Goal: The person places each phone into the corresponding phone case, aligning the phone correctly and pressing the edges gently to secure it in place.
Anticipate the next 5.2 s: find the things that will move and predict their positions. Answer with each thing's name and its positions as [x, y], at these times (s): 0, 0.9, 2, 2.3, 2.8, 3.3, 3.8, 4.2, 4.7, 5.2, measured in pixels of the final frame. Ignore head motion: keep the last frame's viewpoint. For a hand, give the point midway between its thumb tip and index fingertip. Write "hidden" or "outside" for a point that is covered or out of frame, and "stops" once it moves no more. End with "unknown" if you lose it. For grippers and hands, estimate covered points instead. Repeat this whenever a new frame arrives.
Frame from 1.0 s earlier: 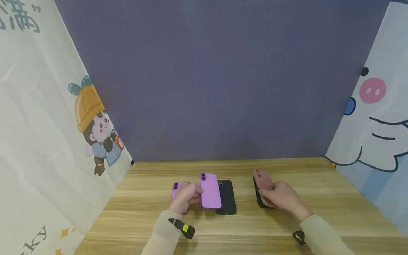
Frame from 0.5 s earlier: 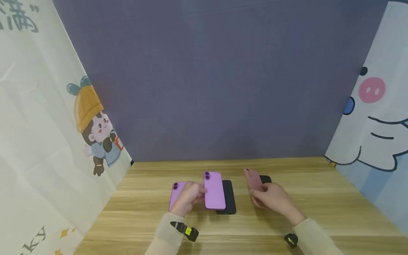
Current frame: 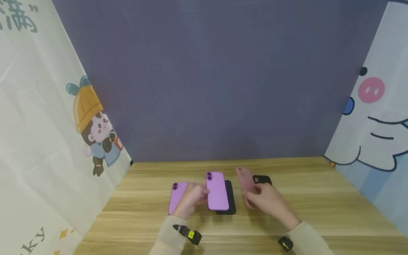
purple phone: [217, 191] [223, 190] [220, 193] [220, 193] [231, 193] [232, 194] [231, 196] [231, 200] [232, 204] [231, 211]
pink phone case: [247, 188] [238, 187] [229, 191] [229, 191] [231, 193] [232, 194] [231, 196] [231, 200] [232, 204] [231, 211]
left hand: [210, 192] [217, 192] [221, 194] [221, 194] [224, 194] [228, 194] [227, 194] [228, 197] [229, 200] [229, 203]
right hand: [251, 191] [241, 191] [234, 192] [237, 191] [240, 194] [239, 197] [241, 193] [244, 188] [246, 191] [251, 204]

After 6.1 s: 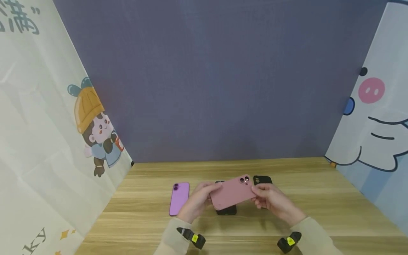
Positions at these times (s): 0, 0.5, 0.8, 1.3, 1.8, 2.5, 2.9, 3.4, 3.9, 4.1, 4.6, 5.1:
purple phone: [233, 193] [234, 183] [232, 183] [233, 184] [234, 186] [235, 188] [231, 184] [232, 186] [231, 192] [231, 193] [229, 188] [230, 190]
pink phone case: [233, 193] [234, 183] [232, 183] [233, 184] [234, 186] [235, 188] [231, 184] [232, 186] [231, 192] [231, 193] [229, 188] [230, 190]
left hand: [225, 188] [222, 189] [219, 187] [219, 189] [219, 189] [220, 191] [217, 188] [216, 186] [215, 185] [215, 186] [213, 184] [214, 188]
right hand: [253, 193] [254, 188] [252, 189] [252, 182] [252, 180] [252, 181] [251, 188] stops

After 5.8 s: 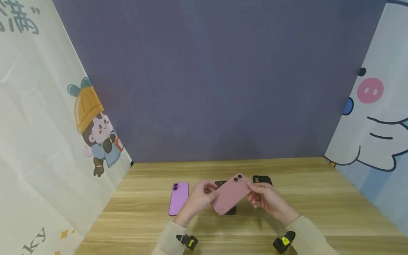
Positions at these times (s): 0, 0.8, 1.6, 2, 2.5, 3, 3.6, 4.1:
purple phone: [231, 194] [231, 201] [223, 199] [217, 195] [208, 194] [206, 195] [205, 196] [204, 198]
pink phone case: [231, 194] [231, 201] [224, 198] [217, 195] [208, 194] [206, 194] [205, 196] [204, 198]
left hand: [221, 192] [235, 204] [228, 201] [219, 197] [211, 194] [209, 195] stops
right hand: [250, 190] [245, 193] [242, 192] [245, 190] [250, 189] [254, 189] [259, 191] [262, 198]

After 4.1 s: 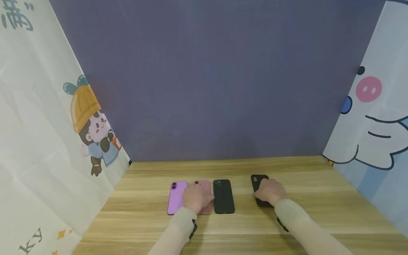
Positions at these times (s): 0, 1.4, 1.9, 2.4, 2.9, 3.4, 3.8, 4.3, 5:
purple phone: [177, 198] [177, 198] [177, 198] [179, 198] [178, 196] [180, 196] [181, 194] [187, 190] [202, 191]
black phone case: [263, 191] [263, 191] [263, 191] [263, 191] [263, 191] [262, 191] [262, 190] [259, 187] [251, 184]
left hand: [206, 196] [187, 194] [182, 198] [182, 197] [176, 196] [173, 194] [174, 194] [182, 192] [197, 192]
right hand: [261, 197] [261, 198] [262, 197] [262, 197] [262, 195] [263, 194] [263, 192] [263, 190] [254, 186]

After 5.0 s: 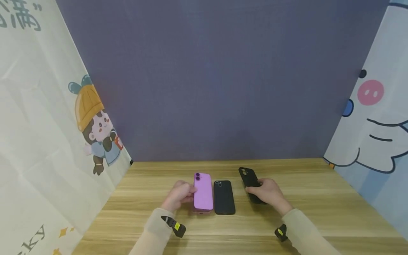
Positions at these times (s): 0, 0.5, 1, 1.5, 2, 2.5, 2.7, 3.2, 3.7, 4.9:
purple phone: [203, 191] [209, 191] [214, 190] [218, 189] [222, 189] [222, 189] [222, 189] [221, 192] [221, 193] [229, 195]
black phone case: [252, 186] [247, 186] [241, 185] [238, 185] [234, 184] [233, 186] [232, 186] [231, 190] [231, 192] [229, 195]
left hand: [198, 192] [203, 193] [208, 191] [212, 189] [219, 190] [221, 190] [222, 190] [221, 193] [224, 193] [226, 192]
right hand: [255, 187] [249, 186] [243, 187] [240, 186] [237, 186] [234, 187] [233, 187] [237, 189] [239, 191] [239, 192]

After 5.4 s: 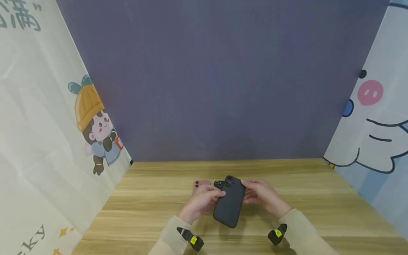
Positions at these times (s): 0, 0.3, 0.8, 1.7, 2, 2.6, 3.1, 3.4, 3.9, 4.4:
purple phone: [229, 201] [229, 204] [229, 209] [232, 195] [234, 183] [231, 184] [232, 186] [233, 189] [235, 191] [235, 192]
black phone case: [229, 201] [229, 204] [229, 209] [232, 195] [234, 183] [231, 184] [232, 186] [233, 189] [235, 191] [235, 192]
left hand: [227, 197] [228, 198] [228, 202] [220, 194] [221, 195] [217, 193] [215, 196] [214, 198] [212, 198] [216, 193]
right hand: [242, 187] [245, 192] [246, 199] [251, 191] [254, 186] [252, 188] [251, 182] [252, 183] [252, 183] [252, 186]

